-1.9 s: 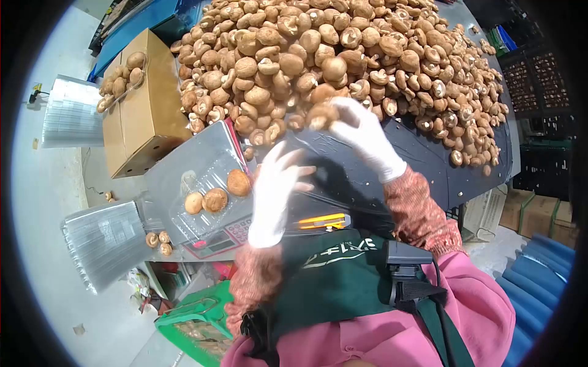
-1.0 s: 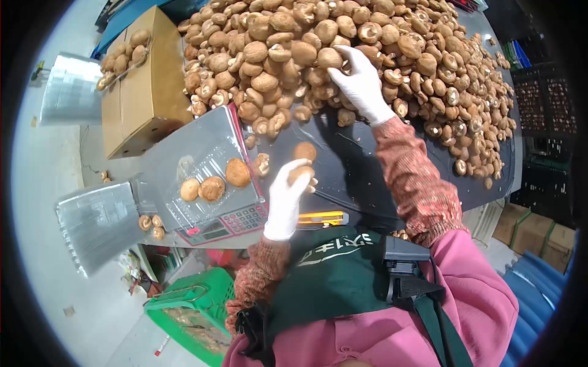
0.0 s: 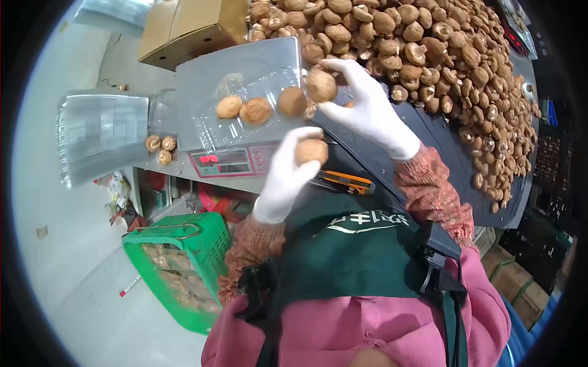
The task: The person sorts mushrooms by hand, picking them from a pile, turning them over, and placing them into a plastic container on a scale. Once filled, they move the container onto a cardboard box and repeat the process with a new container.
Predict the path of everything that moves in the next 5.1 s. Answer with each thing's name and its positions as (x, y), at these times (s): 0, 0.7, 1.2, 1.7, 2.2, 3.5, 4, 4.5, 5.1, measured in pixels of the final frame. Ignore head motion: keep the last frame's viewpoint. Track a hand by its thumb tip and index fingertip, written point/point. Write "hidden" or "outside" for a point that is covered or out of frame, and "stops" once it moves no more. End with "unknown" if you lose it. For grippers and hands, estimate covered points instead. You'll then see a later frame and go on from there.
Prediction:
mottled brown mushroom: (256, 111) (256, 111) (256, 111) (276, 125) hidden hidden hidden hidden hidden
round tan mushroom: (320, 85) (275, 80) stops
small tan mushroom: (311, 152) (239, 88) (255, 90) stops
smooth brown mushroom: (351, 112) (351, 112) (351, 112) (351, 112) (351, 112) (394, 183) hidden hidden hidden
left hand: (319, 163)/(317, 132) (252, 95)/(227, 74) (269, 121)/(241, 103) (292, 140)/(259, 107) (360, 153)/(361, 127) (396, 183)/(403, 180) (390, 163)/(390, 158) (370, 151)/(374, 148) (375, 158)/(377, 154)
right hand: (323, 106)/(325, 66) (341, 81)/(345, 60) (353, 97)/(355, 80) (349, 125)/(345, 100) (436, 227)/(443, 217) (399, 191)/(401, 167) (448, 193)/(457, 174) (420, 63)/(425, 58) (405, 70)/(412, 55)

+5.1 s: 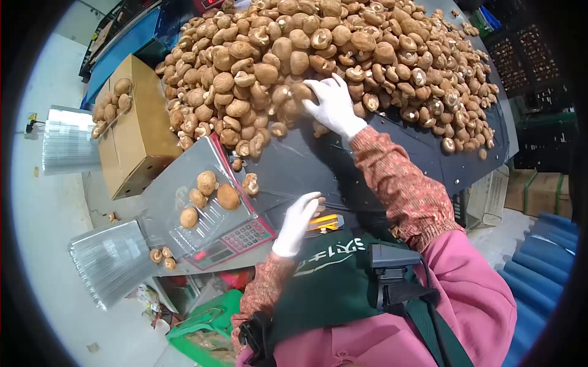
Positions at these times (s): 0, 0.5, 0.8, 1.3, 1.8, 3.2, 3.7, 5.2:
thick-stemmed mushroom: hidden (313, 87) (339, 102) (317, 155) (317, 155) hidden hidden hidden
broad brown mushroom: hidden hidden hidden hidden (376, 149) (443, 234) hidden hidden
flat-capped tan mushroom: hidden hidden hidden hidden (273, 105) (449, 217) hidden hidden
left hand: (315, 202)/(320, 195) (308, 198)/(314, 192) (313, 199)/(319, 194) (288, 121)/(280, 120) (274, 106)/(264, 108) (439, 242)/(444, 219) (400, 220)/(396, 205) (460, 137)/(471, 126)
right hand: (306, 104)/(305, 86) (316, 92)/(317, 79) (339, 109)/(342, 92) (323, 77)/(334, 63) (384, 134)/(362, 133) (456, 222)/(444, 213) (451, 217)/(452, 212) (492, 120)/(489, 114)

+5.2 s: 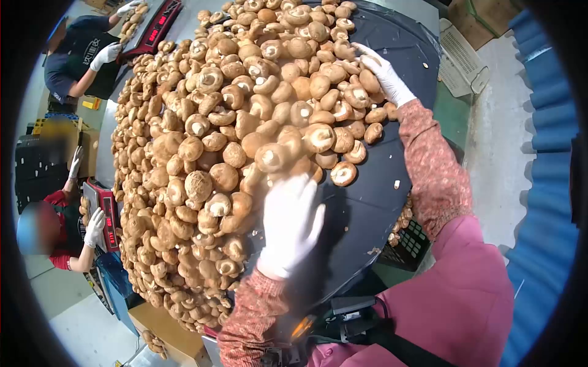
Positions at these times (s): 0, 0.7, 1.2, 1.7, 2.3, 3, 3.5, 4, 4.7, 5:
bunch of brown mushrooms: (338, 115) (324, 149) (265, 221) (256, 247) (267, 256) (267, 256) (267, 256) (267, 256) hidden hidden
small brown mushroom: hidden hidden (349, 119) (349, 119) (413, 155) (390, 237) (424, 270) hidden hidden hidden
round brown mushroom: hidden hidden hidden hidden (315, 296) (315, 296) (315, 296) (315, 297) (283, 349) outside
small round brown mushroom: hidden hidden hidden hidden hidden (287, 309) (287, 309) (287, 309) (303, 352) (257, 356)
left hand: (317, 207)/(315, 181) (271, 189)/(264, 169) (249, 263)/(236, 247) (256, 300)/(240, 293) (257, 306)/(248, 301) (268, 323)/(259, 315) (273, 332)/(264, 321) (280, 344)/(272, 334) (291, 359)/(269, 358) outside
right hand: (363, 56)/(354, 48) (340, 97)/(326, 85) (267, 221)/(251, 193) (248, 311)/(229, 309) (406, 152)/(418, 137) (390, 224)/(386, 210) (430, 235)/(421, 235) (321, 309)/(307, 297) (274, 356)/(279, 355) outside/(249, 358)

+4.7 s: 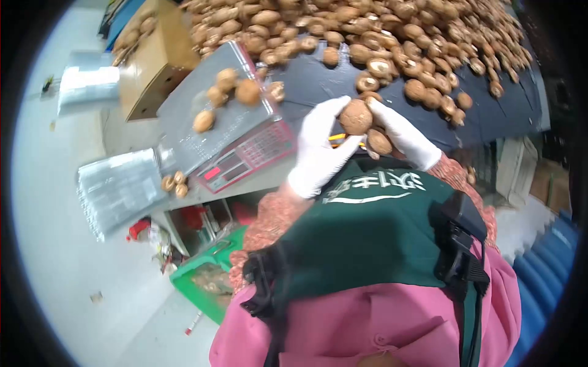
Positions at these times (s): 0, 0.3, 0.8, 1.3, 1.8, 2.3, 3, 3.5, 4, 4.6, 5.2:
round brown mushroom: (356, 117) (230, 118) (225, 119) stops
small round brown mushroom: (378, 141) (313, 94) (230, 98) (228, 102) stops
large cracked-cap mushroom: hidden hidden hidden (365, 101) (368, 102) (332, 115) (320, 116) (309, 124) (196, 143) (193, 149) (190, 151)
round light brown mushroom: hidden hidden hidden (366, 83) (366, 83) (366, 83) (368, 87) (330, 103) (263, 102) (197, 131) (207, 136)
left hand: (355, 136)/(345, 101) (241, 128)/(211, 118) (227, 135)/(202, 126) (221, 135)/(203, 124) (293, 123)/(291, 103) (333, 129)/(322, 100) (322, 130)/(309, 99) (320, 142)/(306, 102) (216, 146)/(184, 143) (206, 151)/(181, 151) (191, 160)/(172, 154)
right hand: (369, 99)/(349, 116) (310, 106)/(300, 85) (233, 104)/(219, 95) (411, 54)/(413, 42) (372, 108)/(377, 99) (357, 125)/(352, 103) (372, 91)/(372, 81) (337, 123)/(345, 91) (269, 119)/(259, 85) (206, 141)/(185, 125) (363, 29)/(365, 16)

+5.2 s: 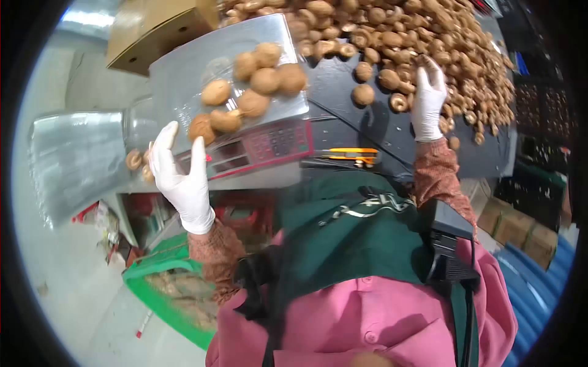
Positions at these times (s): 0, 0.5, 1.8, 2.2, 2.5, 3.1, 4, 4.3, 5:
large cracked-cap mushroom: (202, 128) (228, 116) (202, 132) stops
small light tan mushroom: (364, 95) (372, 91) (191, 107) stops
long-stemmed orange-brown mushroom: hidden hidden hidden (423, 127) (425, 126) (405, 107) (450, 185) (442, 162) (367, 113)
left hand: (199, 140)/(175, 125) (238, 123)/(220, 92) (157, 165)/(143, 159) (164, 147)/(153, 138) (162, 153)/(153, 145) (167, 150)/(158, 140) (370, 154)/(378, 135) (435, 182)/(445, 143) (333, 106)/(372, 107)
right hand: (421, 67)/(423, 56) (383, 89)/(370, 84) (393, 69)/(387, 59) (422, 138)/(418, 134) (419, 138)/(420, 134) (407, 114)/(406, 110) (455, 191)/(454, 187) (451, 169)/(446, 161) (442, 147)/(419, 141)

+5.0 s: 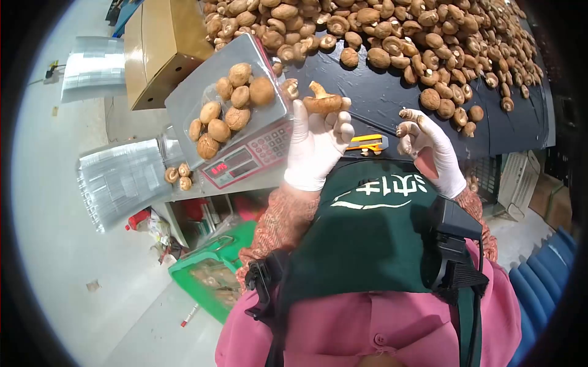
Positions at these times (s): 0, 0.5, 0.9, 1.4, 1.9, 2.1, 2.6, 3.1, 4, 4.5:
clear plastic tray: (228, 112) (228, 112) (228, 112) (228, 112) (228, 112) (228, 112) (228, 112) (228, 112) (225, 109) (152, 58)
pale oval mushroom: (210, 112) (210, 112) (210, 112) (210, 112) (210, 112) (210, 112) (210, 112) (210, 112) (205, 109) (139, 61)
large dark brown mushroom: (261, 90) (261, 90) (261, 90) (261, 90) (261, 90) (261, 90) (261, 90) (261, 90) (263, 87) (183, 34)
round tan mushroom: (240, 74) (240, 74) (240, 74) (240, 74) (240, 74) (240, 74) (240, 74) (240, 74) (239, 70) (167, 23)
small tan mushroom: (224, 88) (224, 88) (224, 88) (224, 88) (224, 88) (224, 88) (224, 88) (224, 88) (221, 82) (153, 35)
round brown mushroom: (237, 117) (237, 117) (237, 117) (237, 117) (237, 117) (237, 117) (237, 117) (237, 117) (237, 114) (157, 62)
small round brown mushroom: (240, 96) (240, 96) (240, 96) (240, 96) (240, 96) (240, 96) (240, 96) (240, 96) (239, 92) (161, 42)
large cracked-cap mushroom: (208, 146) (208, 146) (208, 146) (208, 146) (208, 146) (208, 146) (208, 146) (207, 145) (205, 142) (133, 91)
round light brown mushroom: (219, 130) (219, 130) (219, 130) (219, 130) (219, 130) (219, 130) (219, 130) (219, 130) (217, 125) (141, 74)
small light tan mushroom: (196, 129) (196, 129) (196, 129) (196, 129) (196, 129) (196, 129) (196, 129) (195, 129) (194, 127) (130, 77)
long-stemmed orange-brown mushroom: (322, 102) (351, 116) (461, 164) hidden hidden hidden hidden hidden hidden hidden
large speckled tan mushroom: (430, 99) (430, 99) (430, 99) (479, 131) (433, 115) (393, 122) (263, 96) (215, 101) (213, 101) (141, 53)
left hand: (286, 105)/(328, 93) (336, 112)/(348, 112) (380, 131)/(383, 126) (390, 134)/(392, 130) (402, 142)/(398, 123) (398, 136)/(387, 108) (273, 108)/(243, 89) (198, 116)/(186, 107) (197, 153)/(199, 147) (130, 102)/(133, 96)
right hand: (426, 117)/(400, 115) (384, 140)/(383, 106) (459, 172)/(466, 156) (475, 136)/(483, 122) (430, 135)/(444, 101) (393, 139)/(406, 110) (419, 130)/(426, 98) (409, 124)/(403, 96) (261, 69)/(264, 67) (178, 20)/(182, 19)

